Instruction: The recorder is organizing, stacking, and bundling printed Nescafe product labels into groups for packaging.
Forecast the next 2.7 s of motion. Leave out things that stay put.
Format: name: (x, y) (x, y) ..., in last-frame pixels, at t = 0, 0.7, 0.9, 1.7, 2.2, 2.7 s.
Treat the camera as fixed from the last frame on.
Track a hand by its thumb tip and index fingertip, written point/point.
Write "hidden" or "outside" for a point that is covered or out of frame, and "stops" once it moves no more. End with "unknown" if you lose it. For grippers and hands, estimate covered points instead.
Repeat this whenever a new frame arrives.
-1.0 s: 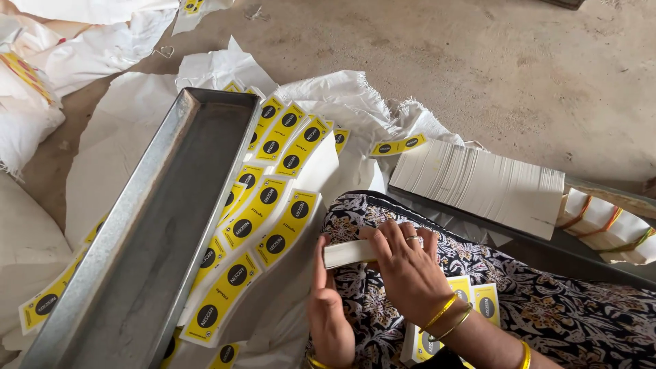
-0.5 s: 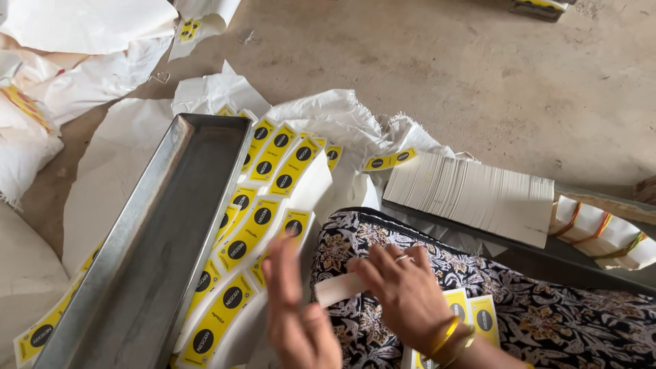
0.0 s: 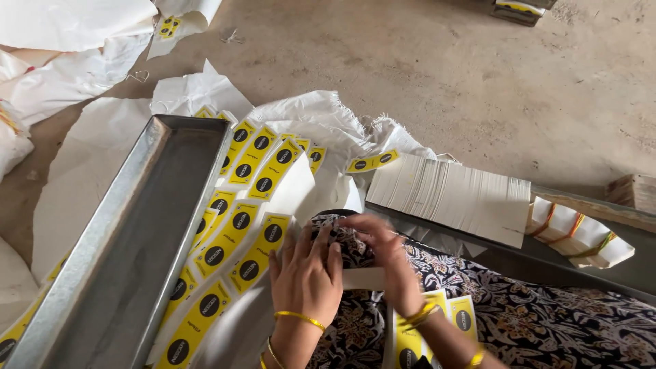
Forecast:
small stack of yellow Nescafe labels: (357, 278) (328, 274) (325, 271) outside outside (533, 206)
rubber-banded bundle of labels: (577, 232) (577, 232) (577, 232) (592, 224) (641, 251) outside
left hand: (335, 248)/(325, 221) (299, 288)/(308, 260) (307, 293)/(319, 252) (550, 226)/(609, 200) (577, 240)/(629, 214) (523, 216)/(534, 181)
right hand: (405, 236)/(350, 221) (349, 284)/(344, 253) (348, 286)/(333, 258) outside outside (535, 218)/(549, 223)

